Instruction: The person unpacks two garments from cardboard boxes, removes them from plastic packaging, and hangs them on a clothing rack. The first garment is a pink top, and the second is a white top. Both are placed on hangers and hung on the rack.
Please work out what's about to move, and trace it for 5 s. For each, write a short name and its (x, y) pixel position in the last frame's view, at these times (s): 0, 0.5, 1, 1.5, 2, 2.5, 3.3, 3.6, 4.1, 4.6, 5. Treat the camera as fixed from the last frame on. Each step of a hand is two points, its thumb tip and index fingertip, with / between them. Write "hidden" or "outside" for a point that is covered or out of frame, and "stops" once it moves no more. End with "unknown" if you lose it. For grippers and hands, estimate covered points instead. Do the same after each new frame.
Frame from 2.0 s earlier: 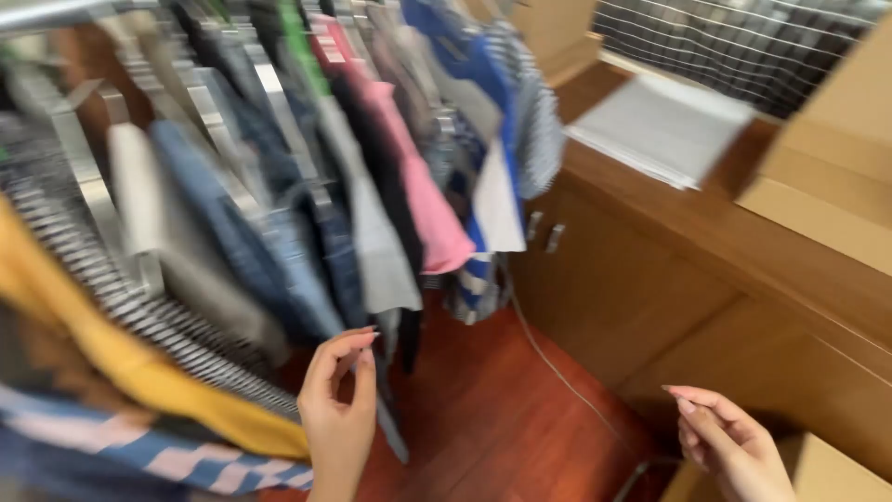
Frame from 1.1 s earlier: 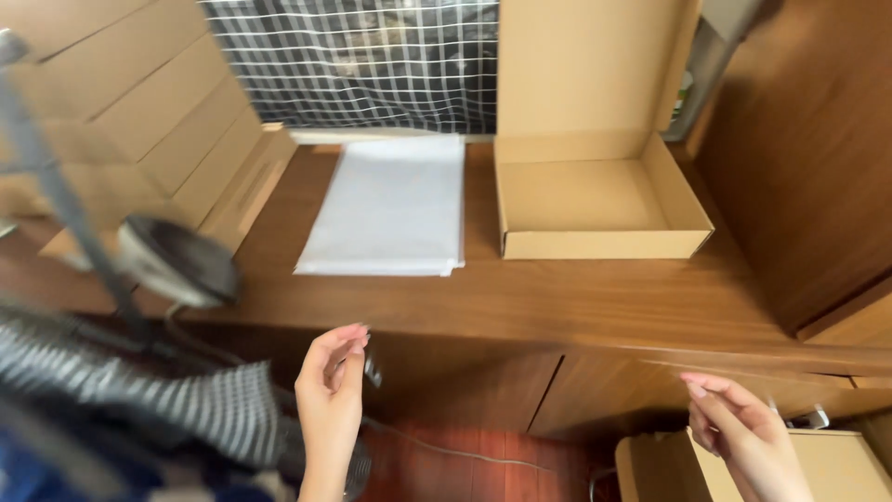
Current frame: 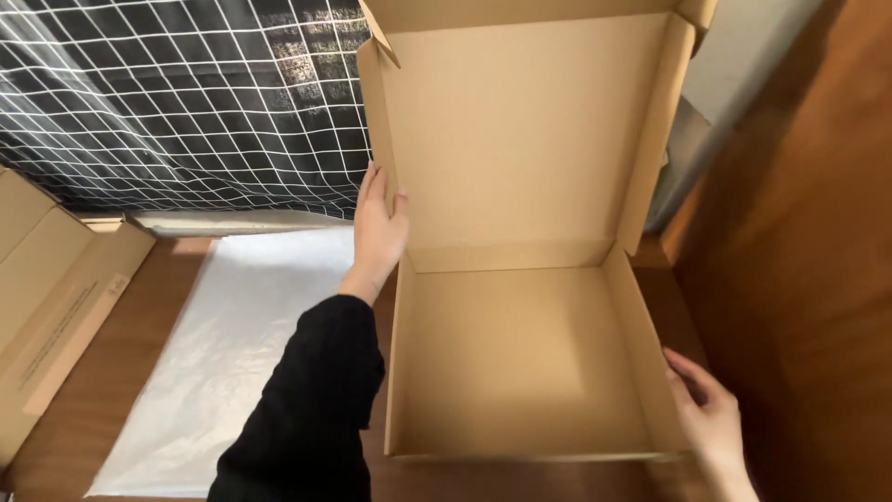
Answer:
brown cardboard mailer box: (519, 300) (527, 321) (539, 365) (528, 371) (550, 369) (560, 374) (564, 428) (564, 428) outside outside outside
left hand: (398, 191)/(381, 167) (358, 295)/(381, 281) (340, 418)/(370, 394) (381, 452)/(373, 431) (319, 445)/(360, 399) (269, 439)/(305, 365) (218, 482)/(329, 394) (307, 442)/(342, 405) outside outside outside
right hand: (668, 372)/(665, 355) (672, 375)/(673, 359) (777, 419)/(715, 408) (682, 466)/(682, 448) (832, 438)/(737, 392) (881, 358)/(823, 317) outside/(855, 306) (890, 402)/(835, 398) outside outside outside

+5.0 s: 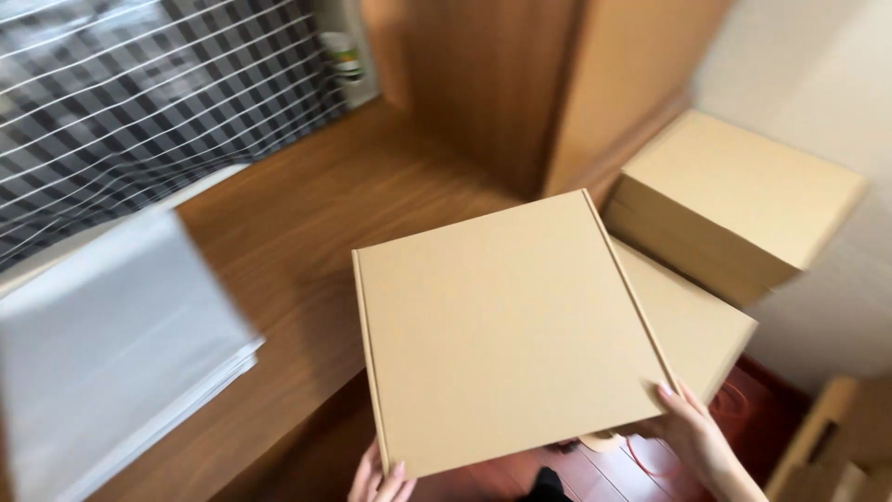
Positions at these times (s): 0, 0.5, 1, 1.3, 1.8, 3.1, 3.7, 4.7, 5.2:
brown cardboard mailer box: (509, 332) (729, 306) (785, 203) (766, 163) (747, 166) (747, 166) (747, 166) (747, 166) hidden
brown cardboard mailer box: (686, 328) (686, 328) (686, 328) (686, 328) (686, 328) (688, 261) (808, 327) (379, 240) (330, 177)
left hand: (402, 467)/(383, 434) (580, 323)/(564, 300) (664, 200)/(631, 188) (678, 169)/(627, 175) (645, 200)/(616, 210) (544, 314)/(533, 325) (534, 378)/(524, 376) (344, 378)/(333, 378) (313, 306)/(305, 310)
right hand: (661, 389)/(638, 376) (879, 448)/(851, 427) outside/(882, 294) (847, 215)/(830, 231) (846, 246)/(826, 263) (720, 417)/(700, 421) (824, 494)/(777, 488) (527, 243)/(533, 253) (471, 178)/(485, 201)

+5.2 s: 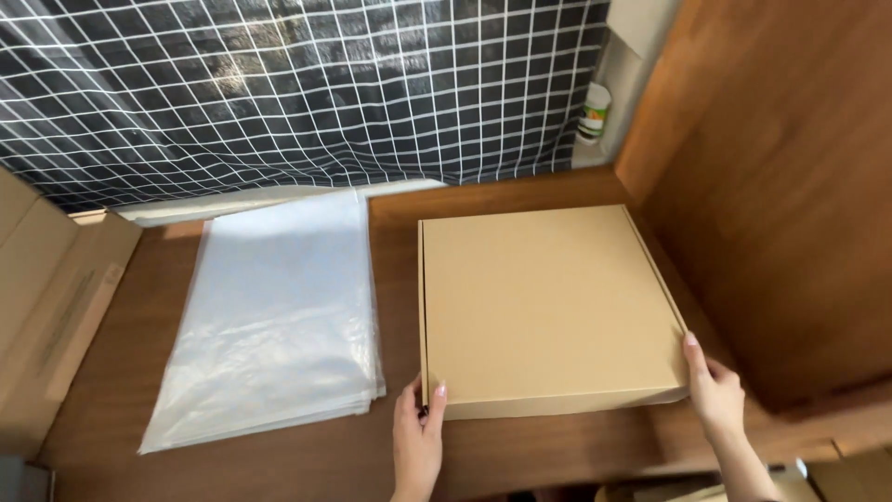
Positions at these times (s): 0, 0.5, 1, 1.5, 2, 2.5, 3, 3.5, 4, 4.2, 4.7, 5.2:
brown cardboard mailer box: (546, 310) (535, 257) (539, 266) (547, 256) (537, 230) (538, 229) (453, 247) stops
clear plastic zip bag: hidden hidden hidden (557, 240) (557, 240) (542, 253) (556, 225) (346, 194) (172, 307) (222, 341) (264, 352) (276, 360)
folded pink top: hidden hidden hidden (576, 196) (576, 196) (538, 254) (556, 229) (411, 196) (245, 297) (274, 334) (307, 349) (314, 351)
left hand: (439, 390)/(426, 377) (442, 340)/(424, 335) (441, 336)/(418, 394) (417, 217)/(444, 246) (415, 64)/(405, 60) (481, 268)/(442, 267) (507, 222)/(504, 223) (365, 204)/(391, 210) (109, 309)/(154, 310) (166, 348)/(195, 352) (172, 396)/(170, 408) (172, 413)/(170, 430)
right hand: (689, 336)/(686, 361) (659, 267)/(653, 290) (662, 263)/(646, 282) (655, 297)/(648, 276) (672, 321)/(664, 300) (670, 320)/(660, 300) (676, 286)/(684, 265) (521, 261)/(526, 230) (315, 303)/(332, 279) (317, 332)/(345, 301) (387, 374)/(402, 379) (377, 407)/(391, 391)

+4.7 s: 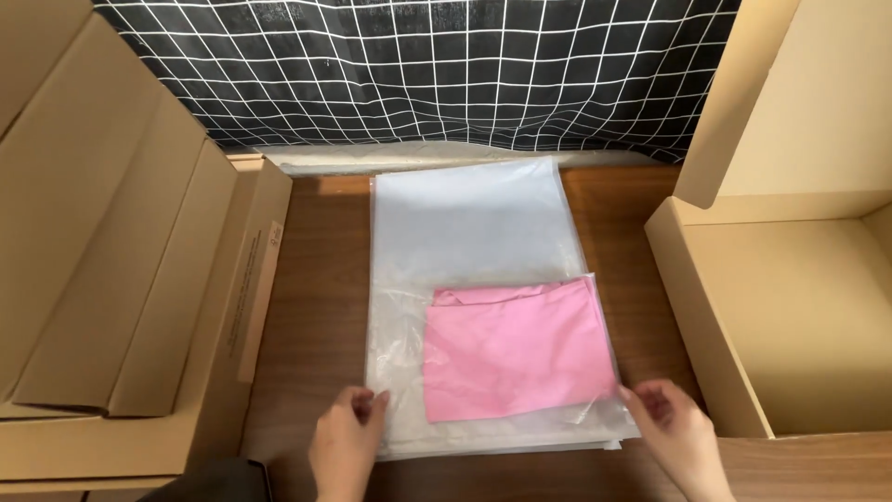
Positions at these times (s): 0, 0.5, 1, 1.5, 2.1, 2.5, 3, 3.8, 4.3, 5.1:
clear plastic zip bag: (495, 360) (491, 364) (489, 350) (481, 263) (487, 295) (489, 302) (492, 296) (489, 296) (483, 297) (484, 302)
folded pink top: (516, 351) (513, 351) (512, 334) (497, 239) (491, 224) stops
left hand: (385, 395)/(374, 403) (381, 410)/(374, 426) (371, 384)/(373, 396) (346, 208)/(368, 206) (524, 395)/(522, 360) (617, 445)/(614, 414) (412, 420)/(415, 408) (368, 413)/(371, 411) (358, 408)/(358, 404) (371, 427)/(369, 430)
right hand: (623, 397)/(635, 403) (593, 425)/(609, 410) (615, 378)/(618, 368) (576, 163)/(580, 154) (625, 354)/(617, 341) (635, 446)/(625, 420) (639, 392)/(628, 380) (372, 416)/(394, 407) (530, 422)/(545, 417) (566, 439)/(568, 416)

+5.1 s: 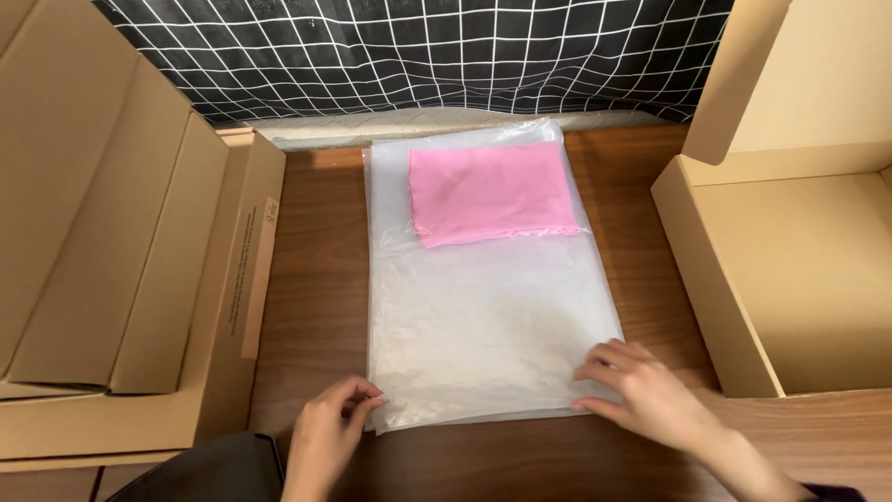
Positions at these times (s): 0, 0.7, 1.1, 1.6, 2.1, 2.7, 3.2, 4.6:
clear plastic zip bag: (488, 272) (489, 269) (491, 262) (494, 265) (492, 264) (487, 256) (496, 226) (480, 232)
folded pink top: (491, 192) (491, 192) (491, 192) (496, 217) (486, 333) outside (506, 322) (496, 284)
left hand: (378, 400)/(376, 404) (521, 347)/(513, 314) (493, 208)/(504, 231) (499, 242)/(496, 233) (489, 372)/(480, 365) outside (461, 323)/(429, 274) (404, 204)/(386, 183)
right hand: (575, 407)/(577, 384) (548, 367)/(549, 363) (558, 364)/(559, 367) (526, 176)/(528, 162) (501, 176)/(514, 148) (509, 176)/(513, 137) (551, 298)/(534, 282) (554, 196)/(557, 162)

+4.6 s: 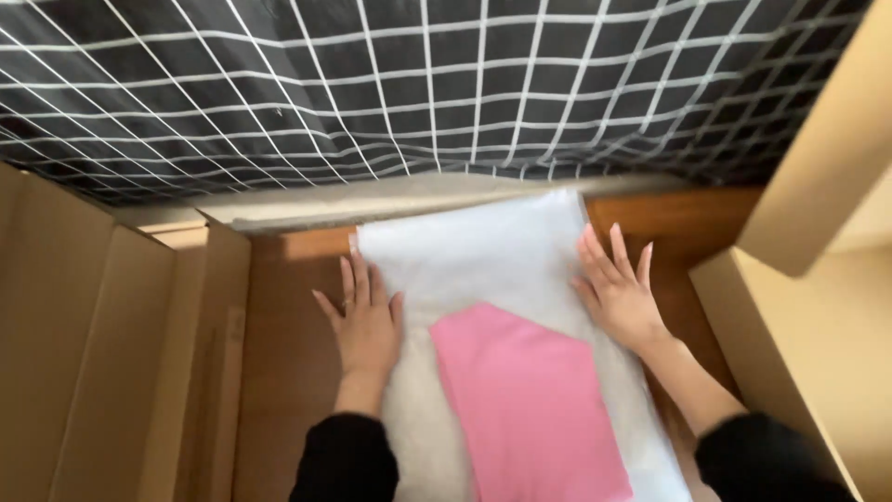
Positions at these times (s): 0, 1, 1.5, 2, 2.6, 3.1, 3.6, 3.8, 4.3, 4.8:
clear plastic zip bag: (495, 335) (524, 426) (524, 418) (524, 410) (524, 410) (527, 423) (553, 421) stops
folded pink top: (530, 411) (530, 411) (530, 411) (530, 411) (530, 411) (526, 412) outside outside outside outside
left hand: (399, 297)/(375, 270) outside outside outside outside (512, 442)/(472, 417) outside outside outside unknown
right hand: (576, 282)/(578, 242) outside outside outside outside outside outside/(702, 492) outside outside outside

